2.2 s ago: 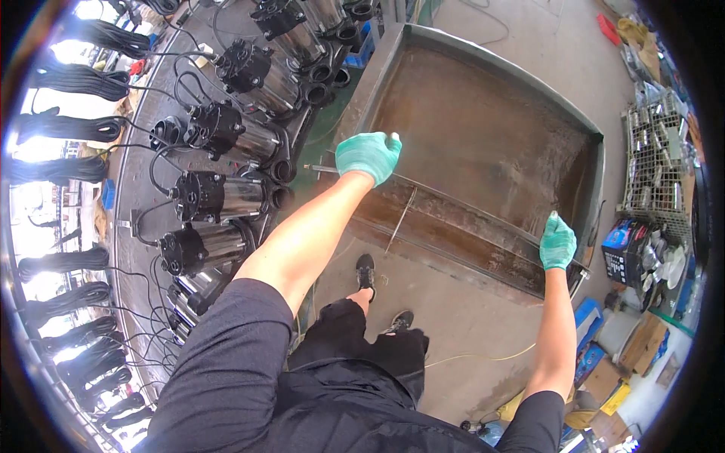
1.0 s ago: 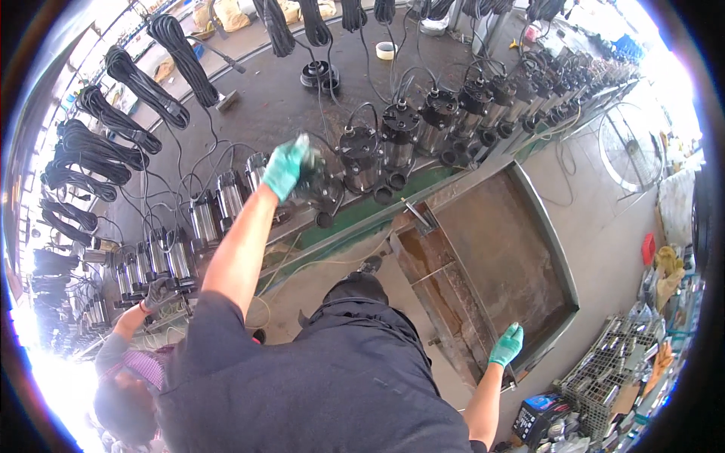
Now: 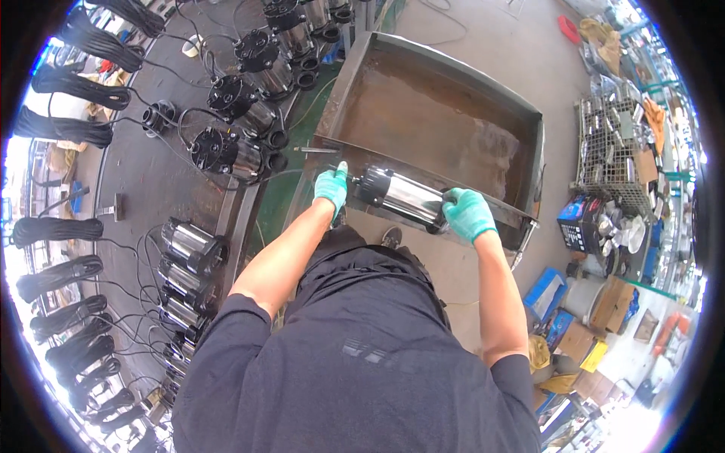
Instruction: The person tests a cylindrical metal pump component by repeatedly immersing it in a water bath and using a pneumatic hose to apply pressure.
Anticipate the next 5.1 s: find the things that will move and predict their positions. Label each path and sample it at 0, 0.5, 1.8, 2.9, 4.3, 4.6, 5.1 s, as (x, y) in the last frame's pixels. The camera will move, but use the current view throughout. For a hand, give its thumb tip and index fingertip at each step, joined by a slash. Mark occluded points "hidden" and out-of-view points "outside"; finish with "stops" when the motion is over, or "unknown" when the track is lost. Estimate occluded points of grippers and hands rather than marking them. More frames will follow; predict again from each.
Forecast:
metal T-handle test fitting: hidden hidden (475, 233) (465, 222) (460, 221) (473, 224) (472, 224)
left hand: (344, 163)/(347, 180) (364, 192)/(347, 175) stops
right hand: (449, 203)/(447, 197) (496, 222)/(500, 226) (470, 239)/(469, 231) (462, 211)/(452, 222) (456, 209)/(444, 217) (454, 229)/(457, 213) (451, 231)/(461, 208)

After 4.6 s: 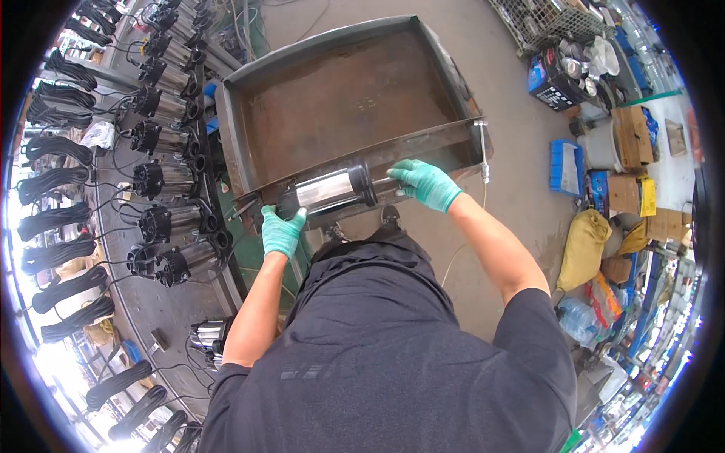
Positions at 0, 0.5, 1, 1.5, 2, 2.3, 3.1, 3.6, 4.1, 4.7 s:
steel cylindrical pump with black ends: (326, 191) (326, 191) (325, 192) (324, 192) (328, 192) (329, 192) (330, 194) (331, 193) (341, 190) (344, 188)
metal air chuck with yellow hose: (484, 148) (484, 148) (484, 148) (484, 148) (480, 142) (439, 199) (427, 202) (485, 166) (487, 151) (480, 152)
left hand: (303, 210)/(278, 207) (302, 211)/(276, 207) (302, 210)/(280, 208) (300, 210)/(279, 208) (304, 211)/(279, 208) (307, 209)/(282, 208) (308, 214)/(282, 213) (308, 211)/(283, 209) (281, 209)/(269, 208) (250, 219)/(248, 211)
right hand: (399, 188)/(392, 171) (396, 192)/(394, 164) (394, 166)/(397, 183) (441, 149)/(455, 143) (470, 119)/(482, 113) (424, 163)/(422, 165) (414, 165)/(410, 170) (482, 138)/(487, 132) (479, 118)/(490, 113) (355, 153)/(358, 146)

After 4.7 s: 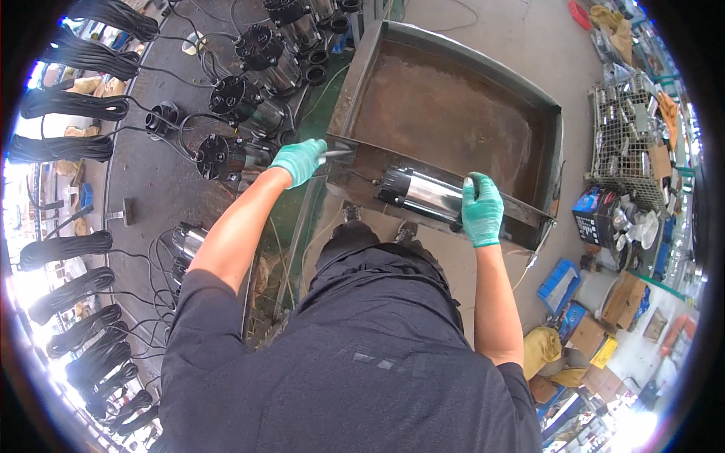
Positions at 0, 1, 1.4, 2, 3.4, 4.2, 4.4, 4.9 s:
metal T-handle test fitting: (334, 153) (357, 170) (363, 175) (366, 174) (358, 172) stops
left hand: (321, 158)/(322, 149) (349, 177)/(358, 161) (356, 161)/(360, 168) (362, 178)/(356, 176) (346, 168)/(352, 162) (348, 169)/(347, 157) (351, 160)/(349, 171) (348, 185)/(333, 180)

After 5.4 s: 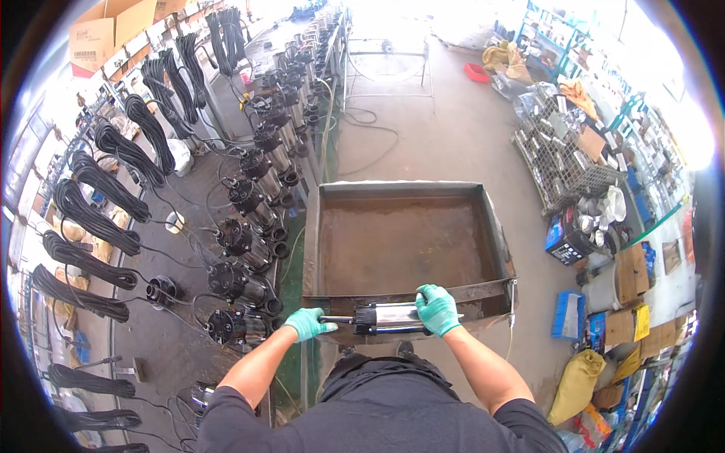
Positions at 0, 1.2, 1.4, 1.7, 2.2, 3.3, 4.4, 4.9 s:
metal air chuck with yellow hose: (513, 301) (513, 301) (515, 303) (493, 292) (338, 339) (307, 341) (474, 304) (518, 300)
left hand: (336, 324)/(322, 323) (313, 320)/(300, 300) (305, 318)/(294, 302) (345, 321)/(335, 301) (306, 304)/(317, 310) (318, 308)/(319, 317) (359, 288)/(351, 272) (308, 340)/(294, 329)
right hand: (420, 295)/(420, 291) (468, 286)/(476, 281) (511, 306)/(520, 308) (482, 304)/(479, 304) (381, 339)/(381, 327) (421, 300)/(421, 294) (476, 330)/(481, 326) (514, 318)/(520, 311)

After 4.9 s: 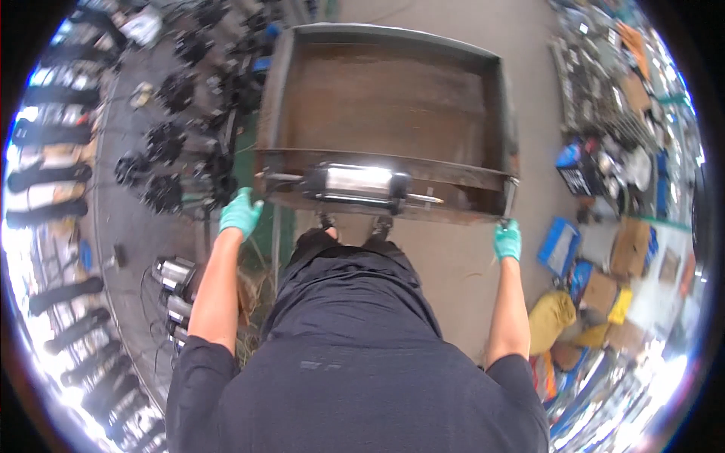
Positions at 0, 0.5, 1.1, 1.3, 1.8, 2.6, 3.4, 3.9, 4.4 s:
steel cylindrical pump with black ends: (357, 185) (358, 187) (397, 115) (390, 118) (366, 113) (370, 120) stops
metal T-handle test fitting: (283, 177) (292, 179) (349, 116) (349, 120) (330, 122) (321, 126) stops
metal T-handle test fitting: (425, 198) hidden hidden hidden hidden (417, 125) stops
metal air chuck with yellow hose: (511, 203) (495, 208) stops
left hand: (259, 204)/(247, 192) (253, 240)/(255, 225) (283, 137)/(283, 129) (301, 135)/(297, 133) (296, 124)/(288, 133) (284, 127)/(277, 136) stops
right hand: (501, 221)/(509, 216) (401, 173)/(397, 169) (437, 110)/(438, 105) (421, 112)/(423, 103) (400, 109)/(403, 98) (481, 137)/(483, 139) stops

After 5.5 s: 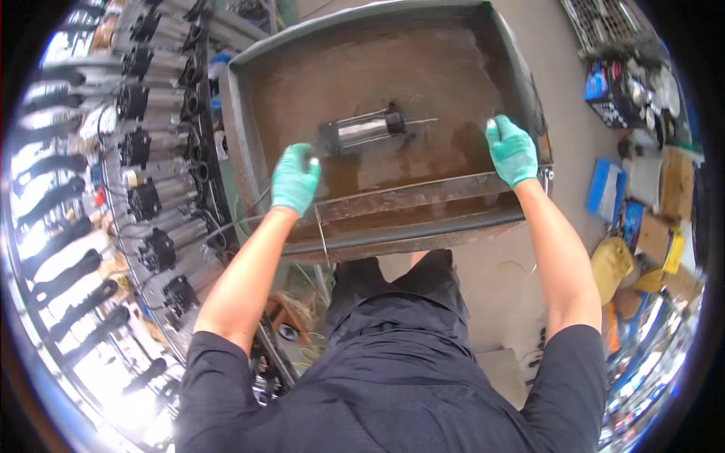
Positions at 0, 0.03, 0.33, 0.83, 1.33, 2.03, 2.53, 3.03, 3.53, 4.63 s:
steel cylindrical pump with black ends: (362, 130) (362, 129) (381, 121) (365, 123) (358, 136) (357, 141) (357, 138) (330, 181) (360, 214) (377, 215)
metal T-handle test fitting: hidden hidden hidden hidden hidden hidden hidden (241, 233) (276, 265) (301, 236)
metal T-handle test fitting: (420, 121) (421, 120) (418, 119) (406, 125) (397, 144) (403, 150) (402, 150) (425, 190) (440, 214) (451, 214)
left hand: (312, 159)/(308, 151) (327, 153)/(323, 146) (387, 118)/(383, 116) (370, 122)/(357, 117) (359, 139)/(348, 136) (365, 145)/(355, 143) (354, 146)/(338, 146) (399, 215)/(367, 227) (424, 243)/(406, 242) (294, 241)/(285, 223)
right hand: (492, 121)/(497, 123) (491, 121)/(496, 123) (488, 118)/(491, 124) (485, 118)/(487, 122) (485, 118)/(489, 123) (486, 119)/(490, 125) (487, 120)/(493, 124) (437, 177)/(438, 175) (442, 198)/(440, 206) (450, 209)/(453, 214)

